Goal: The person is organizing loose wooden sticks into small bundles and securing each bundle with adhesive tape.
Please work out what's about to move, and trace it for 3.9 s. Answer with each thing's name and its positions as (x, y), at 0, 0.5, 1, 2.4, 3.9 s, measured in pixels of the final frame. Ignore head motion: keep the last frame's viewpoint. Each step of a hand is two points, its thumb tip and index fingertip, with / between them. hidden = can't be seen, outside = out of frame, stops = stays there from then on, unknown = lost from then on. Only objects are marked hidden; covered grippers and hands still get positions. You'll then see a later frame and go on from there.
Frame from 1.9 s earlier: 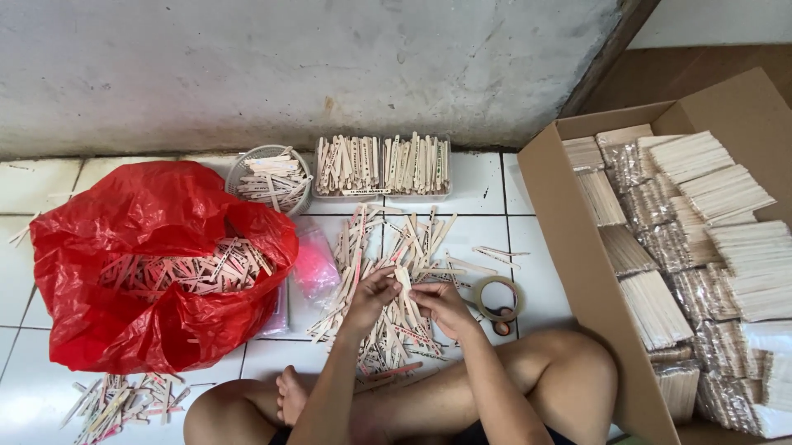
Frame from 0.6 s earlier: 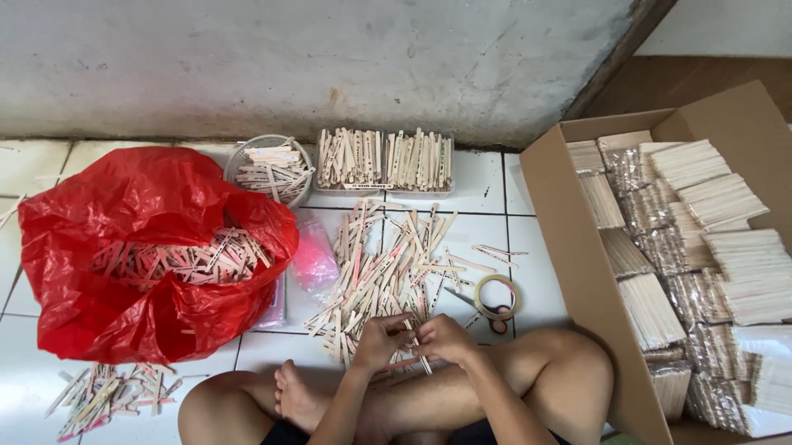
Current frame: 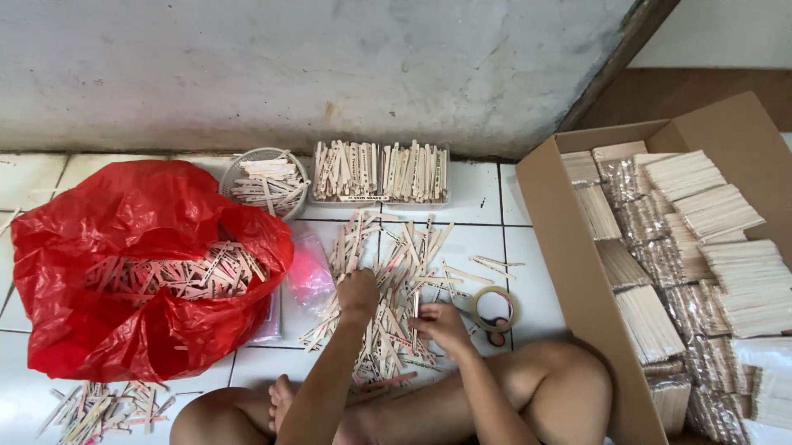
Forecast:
bundle of wooden sticks: (416, 314) (408, 318) (401, 350) (406, 350) (410, 359)
flat wooden stick: (354, 262) (390, 296) hidden hidden hidden
left hand: (367, 286)/(366, 287) (389, 301)/(394, 291) (395, 325)/(395, 314) (404, 352)/(396, 331) (398, 357)/(387, 313)
right hand: (407, 322)/(416, 312) (405, 326)/(404, 318) (399, 343)/(400, 337) (404, 335)/(405, 329) (404, 369)/(410, 367)

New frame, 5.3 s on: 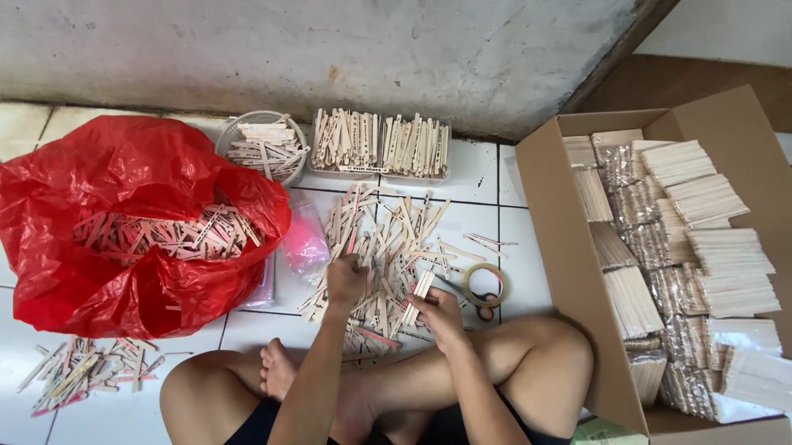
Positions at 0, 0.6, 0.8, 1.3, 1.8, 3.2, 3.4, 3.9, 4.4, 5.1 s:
bundle of wooden sticks: (418, 298) (414, 296) (408, 298) (408, 300) (410, 303) (402, 321) (403, 321) (401, 319) (396, 326) (409, 330)
few pale wooden sticks: (363, 257) (377, 264) (390, 284) (388, 303) (399, 319) hidden hidden hidden hidden hidden
left hand: (364, 270)/(362, 266) (377, 273)/(376, 266) (391, 286)/(392, 280) (387, 296)/(390, 288) (400, 309)/(397, 291) (397, 335)/(381, 270) (395, 335)/(377, 269) (381, 285)/(374, 257) (377, 287)/(387, 283) (419, 308)/(429, 301)
right hand: (408, 297)/(414, 292) (406, 298)/(409, 287) (398, 304)/(400, 293) (400, 304)/(398, 302) (401, 304)/(403, 305) (393, 325)/(396, 322) (395, 323)/(398, 322) (393, 324)/(397, 320) (390, 332)/(400, 333) (393, 340)/(390, 321)

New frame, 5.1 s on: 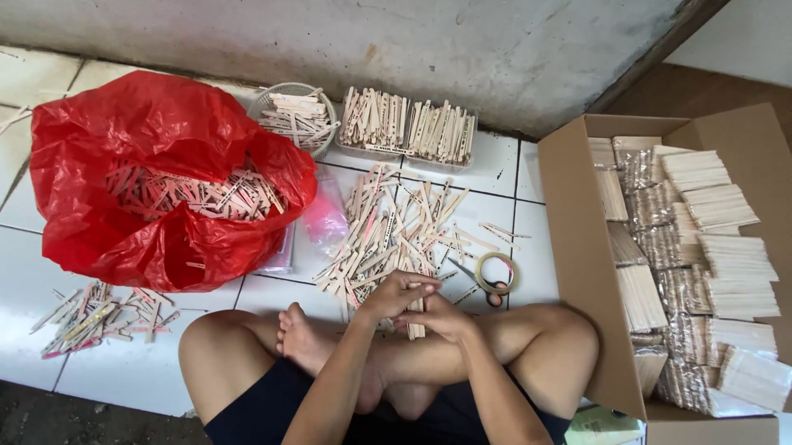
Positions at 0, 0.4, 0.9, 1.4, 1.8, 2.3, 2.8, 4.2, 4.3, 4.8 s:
bundle of wooden sticks: (416, 311) (414, 311) (413, 306) (433, 283) (432, 284) (415, 296) (408, 307) (410, 298) (411, 296) (429, 283)
pink-tinted wooden sticks: hidden hidden hidden (366, 220) (379, 223) (402, 277) hidden hidden hidden hidden
few pale wooden sticks: hidden hidden hidden hidden hidden hidden hidden (359, 223) (360, 226) (390, 247)
left hand: (429, 290)/(438, 285) (409, 300)/(411, 279) (407, 287)/(409, 274) (370, 240)/(361, 234) (377, 240)/(375, 235) (404, 290)/(402, 281) (402, 296)/(403, 268) (365, 245)/(357, 227) (360, 243)/(356, 231) (383, 258)/(391, 242)
right hand: (399, 320)/(397, 303) (394, 315)/(396, 306) (395, 307)/(393, 296) (424, 268)/(420, 265) (421, 268)/(417, 264) (402, 290)/(397, 288) (393, 309)/(390, 307) (393, 295)/(388, 293) (395, 293)/(390, 292) (417, 269)/(410, 267)

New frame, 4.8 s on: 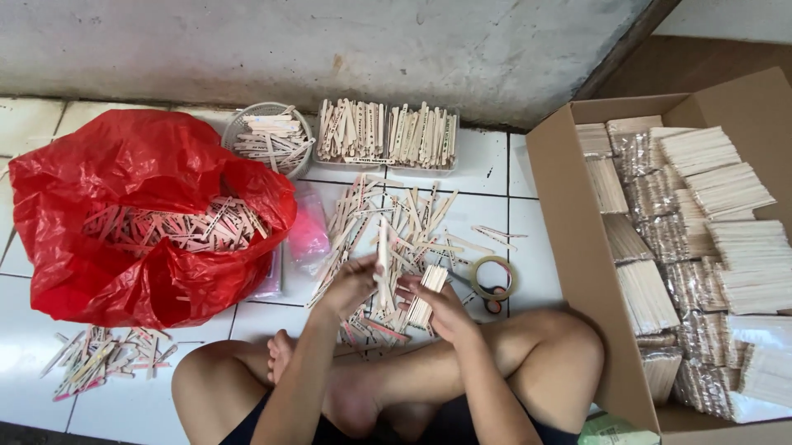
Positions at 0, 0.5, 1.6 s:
few pale wooden sticks: (384, 262) (405, 293) (412, 303)
left hand: (376, 275)/(385, 256) (399, 302)/(406, 280) (368, 283)/(371, 278)

